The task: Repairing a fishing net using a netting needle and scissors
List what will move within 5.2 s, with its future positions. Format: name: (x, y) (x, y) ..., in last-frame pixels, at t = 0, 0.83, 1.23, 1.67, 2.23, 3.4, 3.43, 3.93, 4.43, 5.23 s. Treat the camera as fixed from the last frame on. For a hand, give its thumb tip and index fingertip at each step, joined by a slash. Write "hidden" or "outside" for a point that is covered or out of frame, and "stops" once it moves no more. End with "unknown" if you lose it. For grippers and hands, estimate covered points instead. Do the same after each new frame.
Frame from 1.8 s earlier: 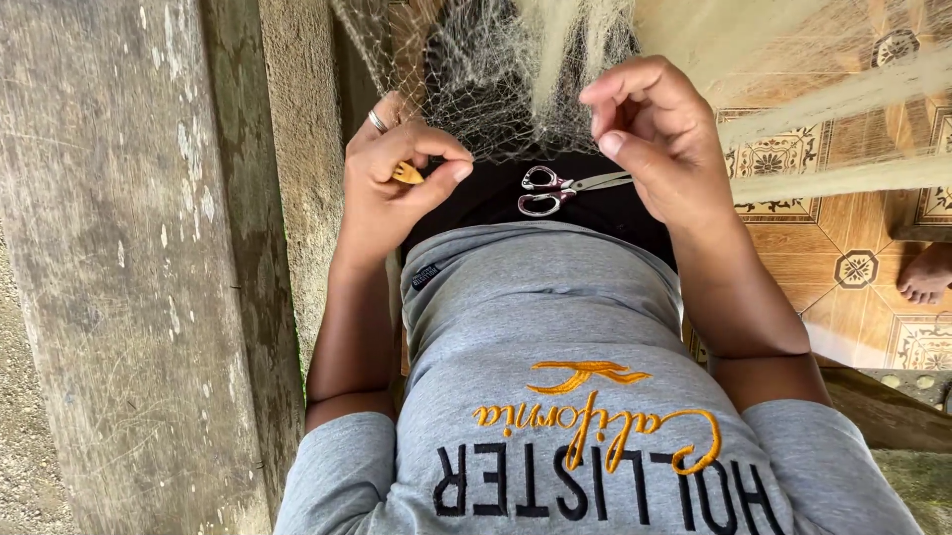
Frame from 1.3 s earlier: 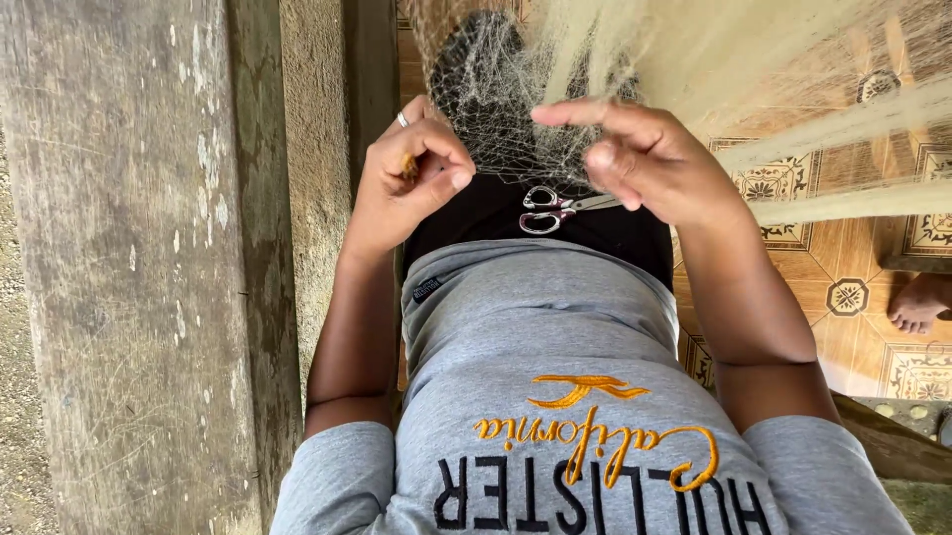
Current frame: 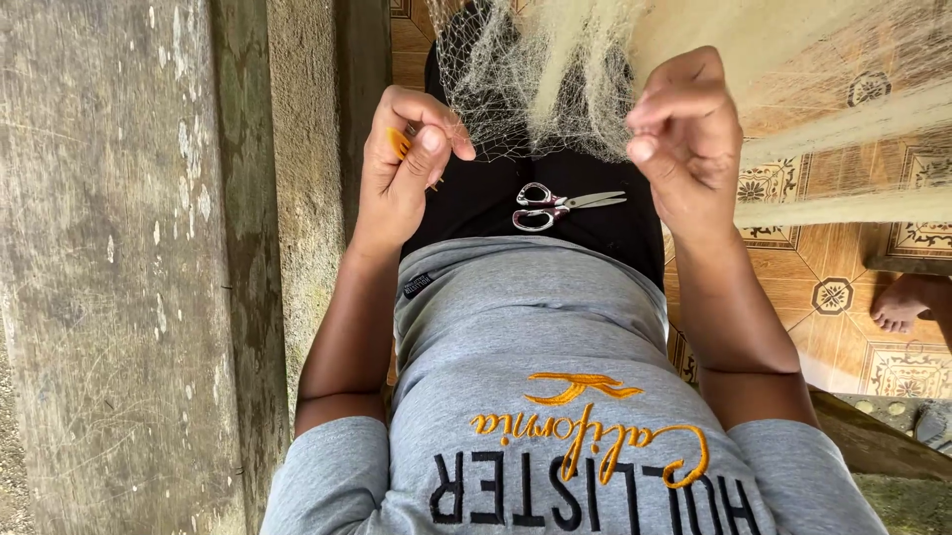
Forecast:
orange netting needle: (402, 146) (387, 131) (387, 130) (388, 130) (411, 142) (402, 133) (402, 133) (420, 140) (432, 141) (421, 153)
pale nylon fishing net: (573, 67) (567, 61) (565, 58) (569, 56) (589, 44) (589, 52) (589, 52) (592, 46) stops
left hand: (435, 128)/(444, 134) (423, 113)/(429, 126) (424, 112)/(428, 125) (424, 113)/(428, 126) (451, 127)/(453, 142) (439, 117)/(442, 130) (441, 118)/(444, 131) (460, 128)/(461, 140) (469, 128)/(475, 138) (455, 141)/(463, 147)
right hand: (632, 138)/(642, 119) (560, 168)/(543, 145) (555, 176)/(541, 149) (567, 166)/(557, 139) (545, 162)/(545, 89) (576, 143)/(570, 99) (575, 142)/(571, 95) (557, 133)/(568, 119) (568, 117)/(597, 120) (601, 120)/(571, 101)

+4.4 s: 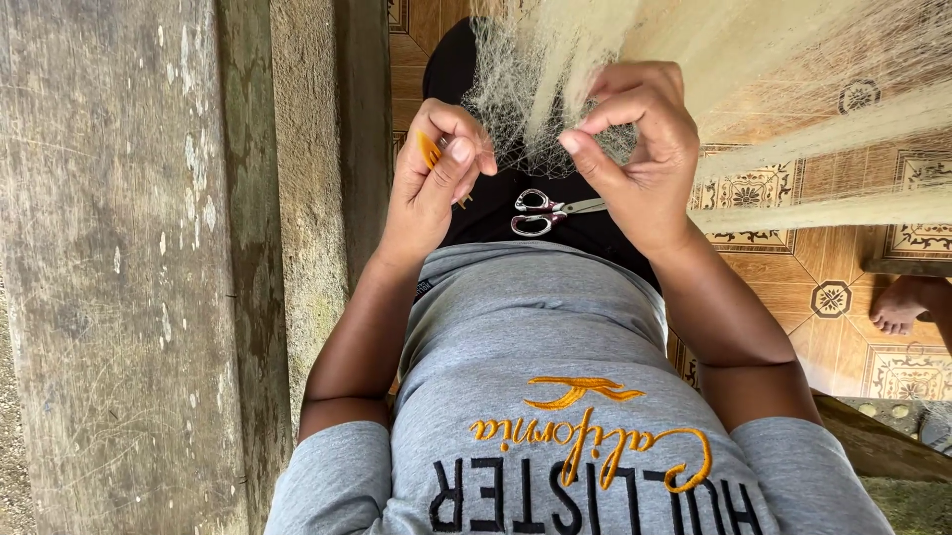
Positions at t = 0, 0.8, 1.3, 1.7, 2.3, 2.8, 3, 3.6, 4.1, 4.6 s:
orange netting needle: (430, 153) (419, 164) (421, 160) (435, 172) (435, 171) (444, 161) (448, 154) (442, 131) (432, 128) (526, 193)
pale nylon fishing net: (573, 56) (578, 58) (585, 56) (586, 54) (602, 56) (612, 51) (617, 40) (600, 26) (602, 28) (610, 34)
left hand: (465, 140)/(471, 149) (452, 152)/(460, 158) (456, 149)/(461, 155) (469, 162)/(476, 167) (471, 160)/(474, 168) (476, 150)/(484, 155) (481, 142)/(487, 150) (472, 125)/(482, 133) (443, 139)/(440, 109) (517, 212)/(538, 161)
right hand: (560, 128)/(588, 130) (593, 130)/(563, 113) (596, 128)/(576, 116) (609, 118)/(579, 100) (610, 127)/(567, 117) (612, 131)/(577, 121) (603, 146)/(583, 144) (572, 135)/(571, 133) (591, 139)/(587, 134) (579, 148)/(579, 131)

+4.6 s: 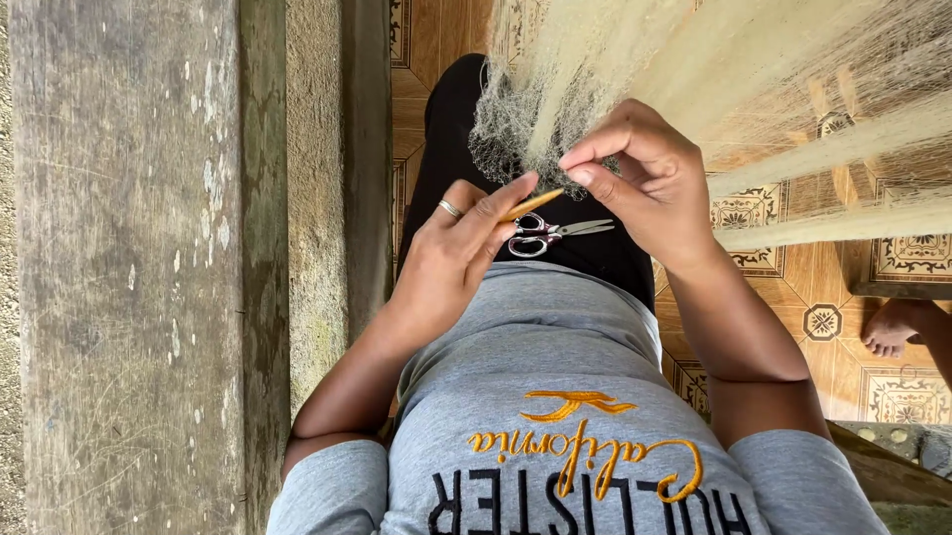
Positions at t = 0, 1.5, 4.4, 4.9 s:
orange netting needle: (521, 210) (553, 176) hidden hidden
pale nylon fishing net: (595, 67) (618, 70) (555, 58) (555, 60)
left hand: (513, 228)/(531, 180) (564, 195)/(549, 153) unknown
right hand: (569, 168)/(569, 153) (581, 165)/(583, 155) (637, 160)/(655, 171) (634, 159)/(647, 166)

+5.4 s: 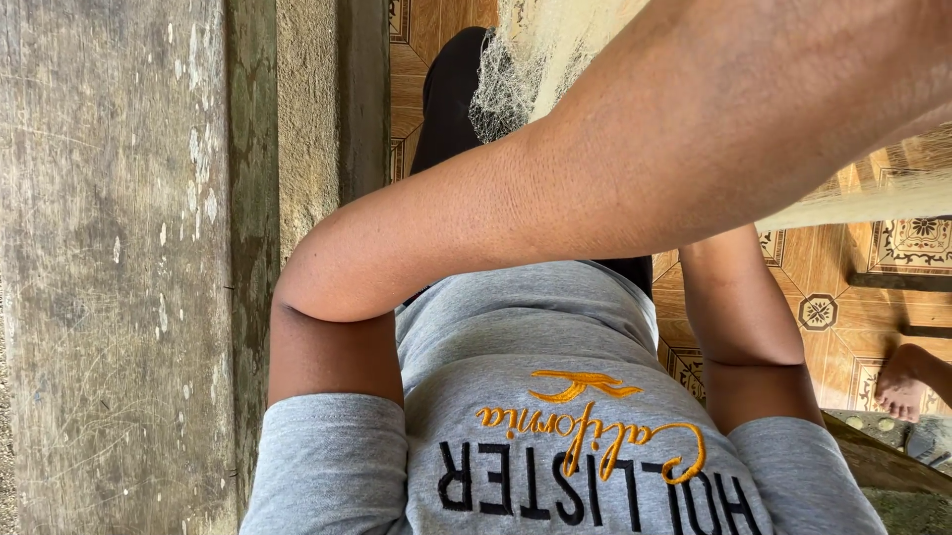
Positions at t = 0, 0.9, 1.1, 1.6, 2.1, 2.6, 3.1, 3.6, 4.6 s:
orange netting needle: hidden (568, 313) (535, 310) (613, 373) (547, 189) (567, 214) (577, 266) (454, 175) (550, 136)
pale nylon fishing net: (558, 48) (591, 75) (596, 80) (581, 79) (579, 76) (580, 77) (576, 82) (608, 78) (631, 63)
left hand: outside/(750, 126) (581, 315)/(626, 277) (532, 319)/(552, 306) (608, 386)/(617, 371) (609, 195)/(578, 138) (581, 185)/(581, 184) (593, 225)/(599, 223) (506, 172)/(495, 138) (590, 166)/(578, 169)
right hand: (617, 166)/(625, 170) (599, 135)/(599, 130) (600, 132)/(601, 126) (605, 125)/(608, 118) (599, 132)/(604, 122) (603, 131)/(609, 122) (604, 137)/(610, 130) (601, 185)/(604, 176) (578, 196)/(581, 184)

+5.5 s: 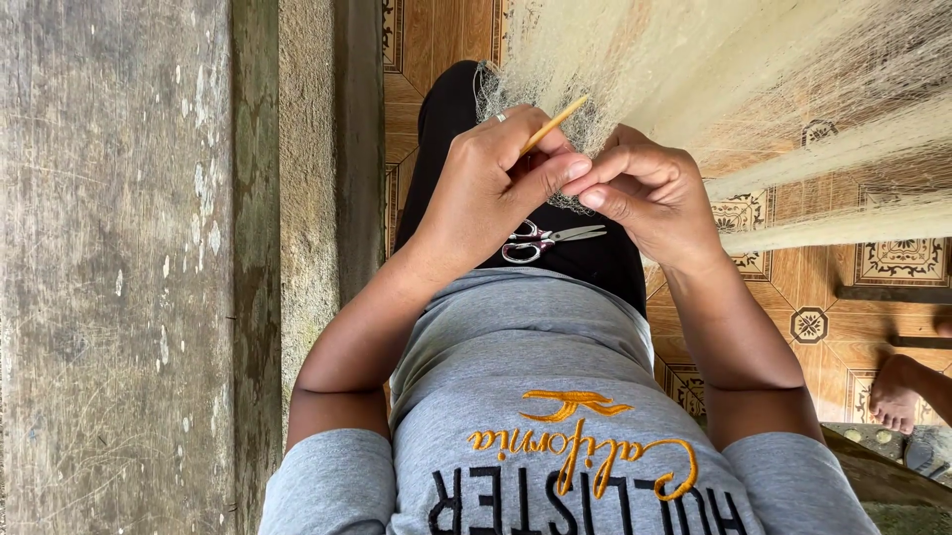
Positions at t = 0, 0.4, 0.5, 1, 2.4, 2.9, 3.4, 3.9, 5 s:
orange netting needle: (541, 132) (541, 134) (541, 137) (542, 142) (524, 211) (516, 209) (513, 211) (524, 224) (555, 238)
left hand: (584, 154)/(568, 165) (582, 158)/(568, 169) (584, 159)/(570, 167) (588, 171)/(577, 163) (567, 206)/(557, 208) (563, 202)/(550, 218) (562, 203)/(546, 222) (573, 219)/(554, 235) (543, 250)/(567, 212)
right hand: (578, 195)/(578, 182) (582, 196)/(579, 187) (581, 200)/(580, 187) (583, 204)/(585, 193) (585, 197)/(580, 189) (578, 210)/(575, 197) (587, 217)/(585, 204) (602, 217)/(595, 212) (609, 216)/(611, 207)

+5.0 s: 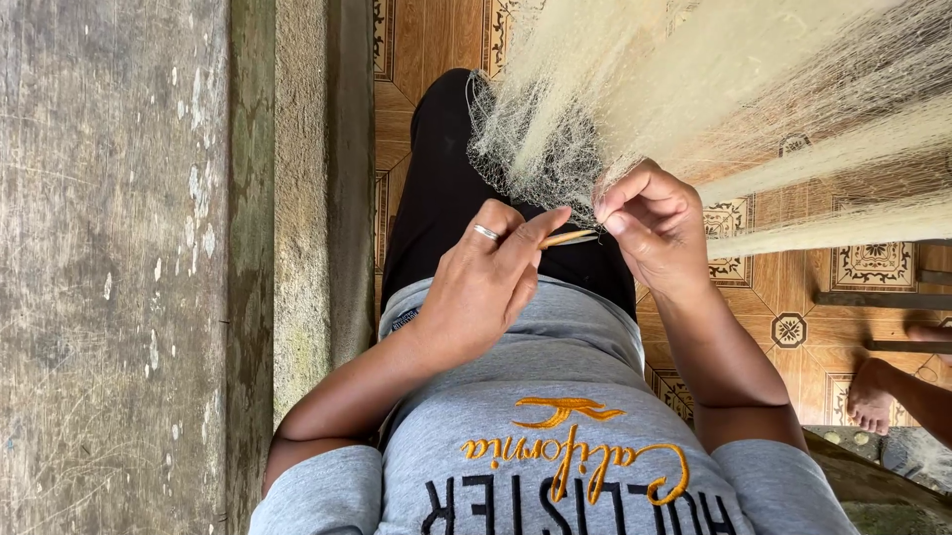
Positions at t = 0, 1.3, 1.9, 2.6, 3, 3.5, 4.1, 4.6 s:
orange netting needle: (550, 241) (552, 237) (553, 240) (574, 247) (610, 236) (581, 222) (628, 346) (528, 308)
left hand: (538, 253)/(562, 216) (531, 243)/(547, 230) (534, 246)/(550, 236) (563, 243)/(572, 235) (568, 239)/(599, 222) (613, 268)/(629, 278) (623, 395)/(653, 408) (529, 311)/(567, 292)
right hand: (601, 220)/(603, 212) (586, 236)/(592, 222) (587, 236)/(591, 222) (574, 242)/(577, 222) (578, 238)/(582, 214) (577, 227)/(583, 217) (579, 201)/(581, 198) (580, 216)/(585, 206)

